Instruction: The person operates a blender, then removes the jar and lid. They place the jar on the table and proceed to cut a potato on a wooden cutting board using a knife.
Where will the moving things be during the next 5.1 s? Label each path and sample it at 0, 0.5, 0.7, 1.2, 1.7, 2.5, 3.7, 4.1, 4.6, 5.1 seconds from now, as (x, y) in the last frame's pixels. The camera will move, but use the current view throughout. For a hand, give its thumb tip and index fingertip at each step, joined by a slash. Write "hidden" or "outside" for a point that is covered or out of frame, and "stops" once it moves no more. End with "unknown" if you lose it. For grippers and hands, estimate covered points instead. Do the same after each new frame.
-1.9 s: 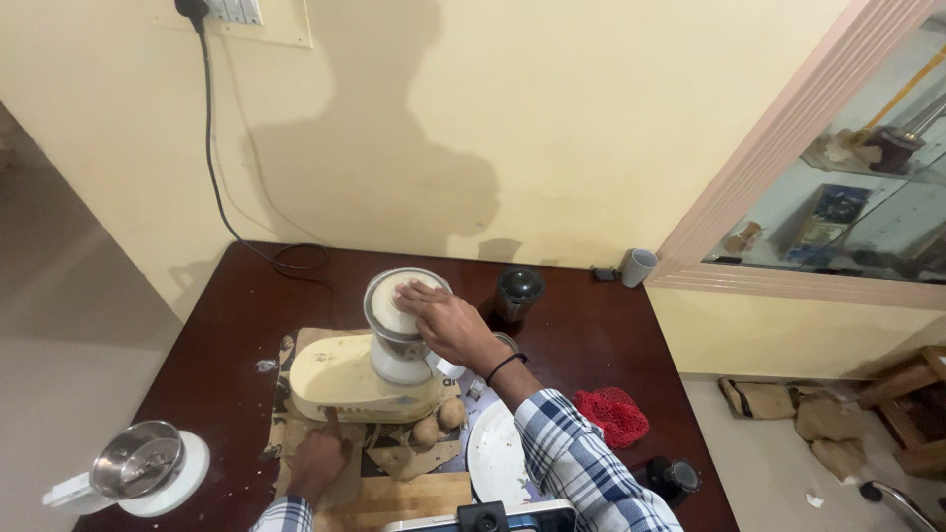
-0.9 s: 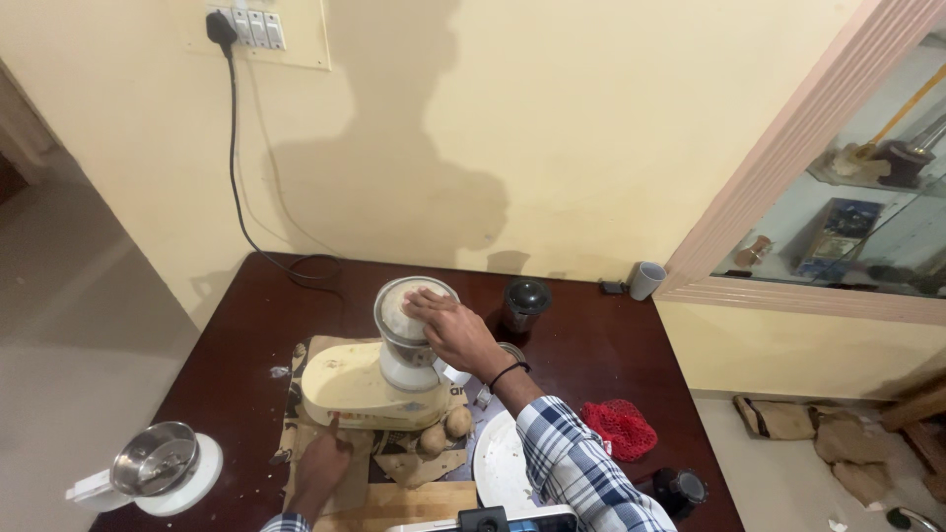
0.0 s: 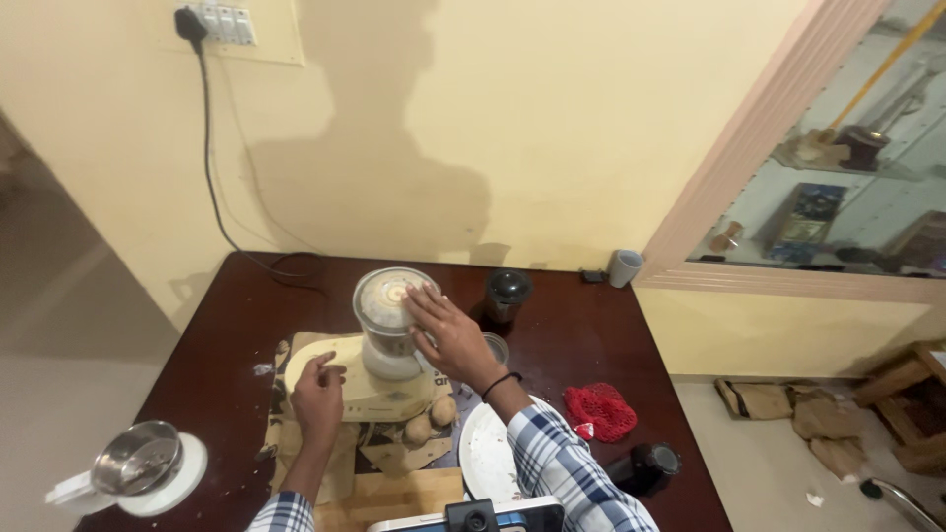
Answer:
large steel blender jar with white base and handle: (393, 332) (393, 332) (393, 332) (393, 332) (398, 334) (400, 333) (384, 445) (363, 496) outside outside
large clear round lid with tab: (395, 299) (395, 299) (395, 299) (395, 299) (400, 299) (401, 299) (384, 413) (362, 464) (355, 505) outside
left hand: (333, 369)/(331, 354) (347, 340)/(332, 319) (384, 321)/(369, 292) (429, 306)/(398, 276) (353, 309)/(346, 301) (398, 392)/(356, 345) (333, 430)/(332, 409) (327, 467)/(324, 453) (324, 492)/(323, 475) (312, 528)/(312, 499)
right hand: (412, 329)/(404, 296) (457, 399)/(456, 355) (465, 429)/(462, 392) (502, 376)/(494, 359) (439, 331)/(443, 322) (431, 329)/(442, 319) (426, 447)/(438, 426) (401, 498)/(411, 472) (393, 527)/(402, 506) outside

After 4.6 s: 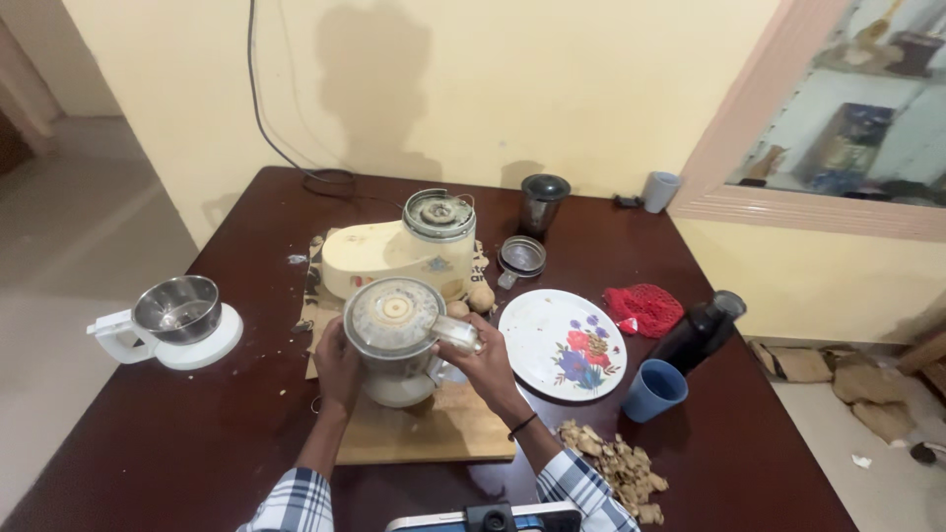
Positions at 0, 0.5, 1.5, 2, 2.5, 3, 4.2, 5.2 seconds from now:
large steel blender jar with white base and handle: (396, 353) (397, 390) (390, 393) (368, 388) (345, 388) (349, 392) (356, 380) (367, 377)
large clear round lid with tab: (395, 315) (396, 347) (391, 351) (367, 345) (342, 346) (347, 350) (352, 337) (365, 338)
left hand: (359, 328)/(359, 314) (346, 359)/(346, 333) (330, 339)/(332, 321) (306, 335)/(311, 319) (282, 343)/(281, 325) (287, 340)/(284, 326) (303, 334)/(302, 315) (386, 352)/(375, 322)
right hand: (434, 346)/(443, 332) (435, 386)/(444, 367) (427, 385)/(438, 369) (402, 380)/(414, 368) (378, 379)/(388, 359) (419, 377)/(401, 362) (432, 368)/(416, 362) (443, 358)/(433, 359)

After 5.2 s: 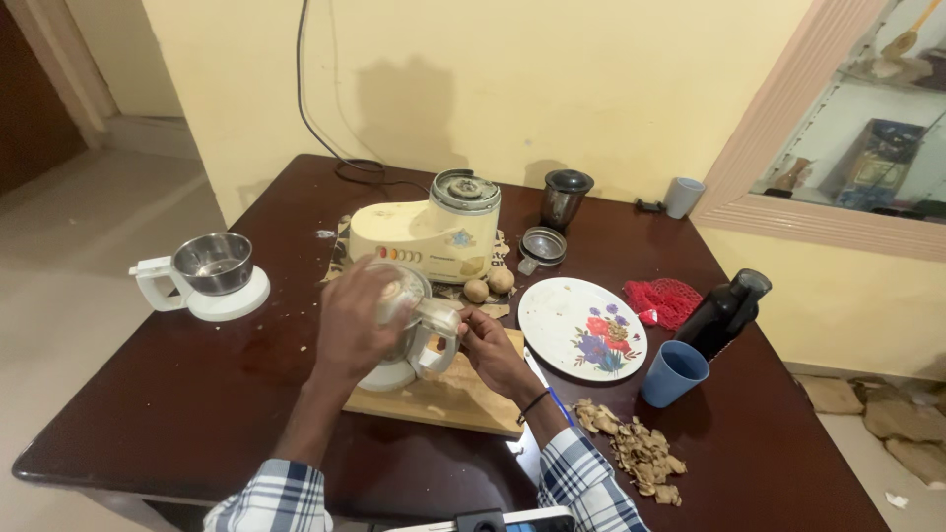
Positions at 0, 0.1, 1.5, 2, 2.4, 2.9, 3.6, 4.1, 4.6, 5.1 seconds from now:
large clear round lid with tab: (387, 296) (384, 297) (384, 298) (386, 299) (389, 295) (392, 294) (391, 295) (405, 278) (402, 235) (391, 241)
left hand: (408, 307)/(399, 277) (429, 324)/(421, 285) (440, 335)/(446, 305) (447, 331)/(439, 287) (426, 329)/(326, 281) (426, 330)/(324, 286) (428, 335)/(326, 289) (430, 335)/(321, 289) (422, 337)/(315, 292) (332, 304)/(309, 270)
right hand: (461, 324)/(451, 327) (462, 324)/(451, 326) (467, 330)/(455, 319) (436, 326)/(443, 288) (438, 325)/(438, 291) (424, 326)/(435, 285) (426, 323)/(439, 307) (446, 299)/(454, 276) (457, 255)/(458, 283) (444, 256)/(450, 281)

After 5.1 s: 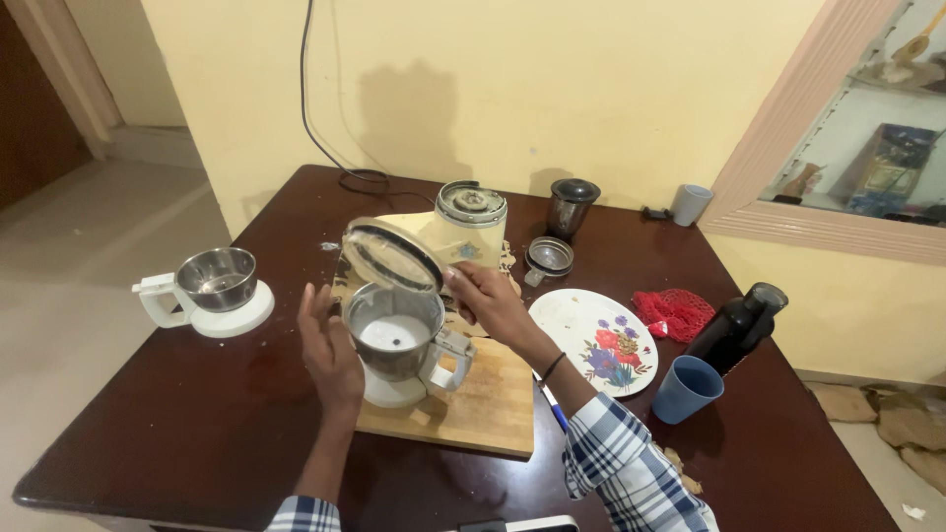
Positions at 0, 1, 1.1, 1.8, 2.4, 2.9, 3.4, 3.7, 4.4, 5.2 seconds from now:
large steel blender jar with white base and handle: (395, 340) (395, 340) (395, 340) (395, 340) (395, 340) (395, 340) (395, 340) (395, 340) (389, 343) (445, 323)
large clear round lid with tab: (393, 256) (435, 249) (438, 249) (398, 256) (297, 278) (238, 347) (262, 361) stops
left hand: (333, 320)/(310, 285) (341, 285)/(321, 258) (351, 284)/(329, 262) (372, 285)/(364, 268) (272, 311)/(262, 301) (216, 375)/(209, 367) (244, 384)/(241, 377) (250, 382)/(244, 377) (230, 364)/(215, 358) (380, 328)/(389, 323)
right hand: (448, 271)/(454, 297) (482, 275)/(465, 292) (481, 277)/(459, 295) (454, 280)/(430, 297) (430, 295)/(429, 291) (432, 318)/(436, 298) (435, 321)/(446, 303) (436, 331)/(450, 311) (438, 338)/(441, 363) (498, 336)/(493, 349)

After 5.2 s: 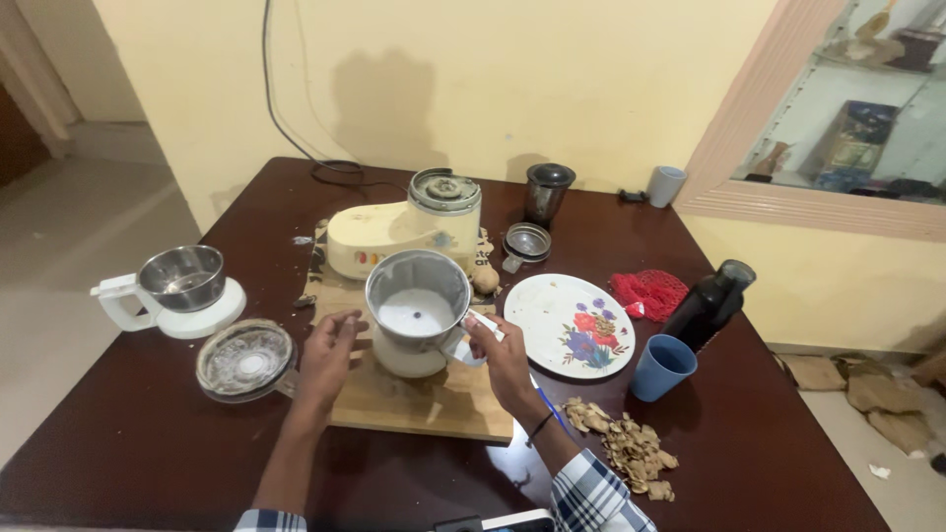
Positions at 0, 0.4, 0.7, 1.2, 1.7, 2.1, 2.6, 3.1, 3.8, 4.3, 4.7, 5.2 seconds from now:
large steel blender jar with white base and handle: (417, 310) (458, 307) (479, 315) (514, 323) (526, 324) (538, 315) (505, 270) (433, 243) (440, 256) (388, 236) (350, 227) (364, 257)
left hand: (351, 319)/(361, 313) (404, 292)/(415, 291) (448, 306)/(448, 287) (485, 310)/(493, 289) (486, 299)/(498, 296) (434, 305)/(435, 296) (422, 272)/(414, 265) (368, 245)/(359, 233) (236, 237)/(220, 231) (154, 299)/(112, 285) (161, 289)/(166, 308) (171, 274)/(187, 291)
right hand: (470, 322)/(466, 335) (502, 325)/(499, 338) (528, 338)/(523, 350) (553, 344)/(549, 374) (574, 344)/(557, 360) (586, 334)/(567, 345) (554, 290)/(543, 303) (484, 260)/(473, 288) (489, 272)/(473, 294) (439, 241)/(430, 263) (399, 228)/(393, 253) (407, 261)/(399, 283)

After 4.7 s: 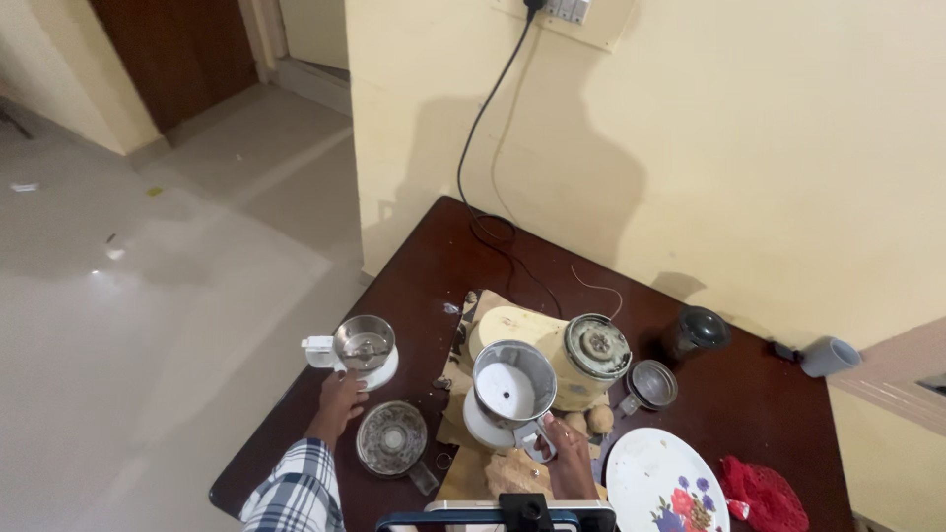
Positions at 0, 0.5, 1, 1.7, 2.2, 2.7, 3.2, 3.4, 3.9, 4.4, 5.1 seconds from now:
large steel blender jar with white base and handle: (510, 392) (511, 407) (476, 367) (446, 362) (445, 361) (439, 368) stops
left hand: (355, 366)/(352, 370) (363, 354)/(368, 359) (359, 365)/(354, 361) (360, 377)/(355, 369) (375, 370)/(370, 357) (409, 364)/(403, 349) (500, 395)/(500, 373) (560, 430)/(557, 406) (590, 491)/(585, 467) (574, 486)/(571, 461) (549, 522)/(555, 508)
right hand: (551, 416)/(539, 433) (547, 435)/(534, 449) (512, 393)/(501, 407) (478, 382)/(468, 397) (475, 380)/(462, 389) (509, 421)/(515, 401) (621, 492)/(627, 472) outside/(672, 516) outside outside outside

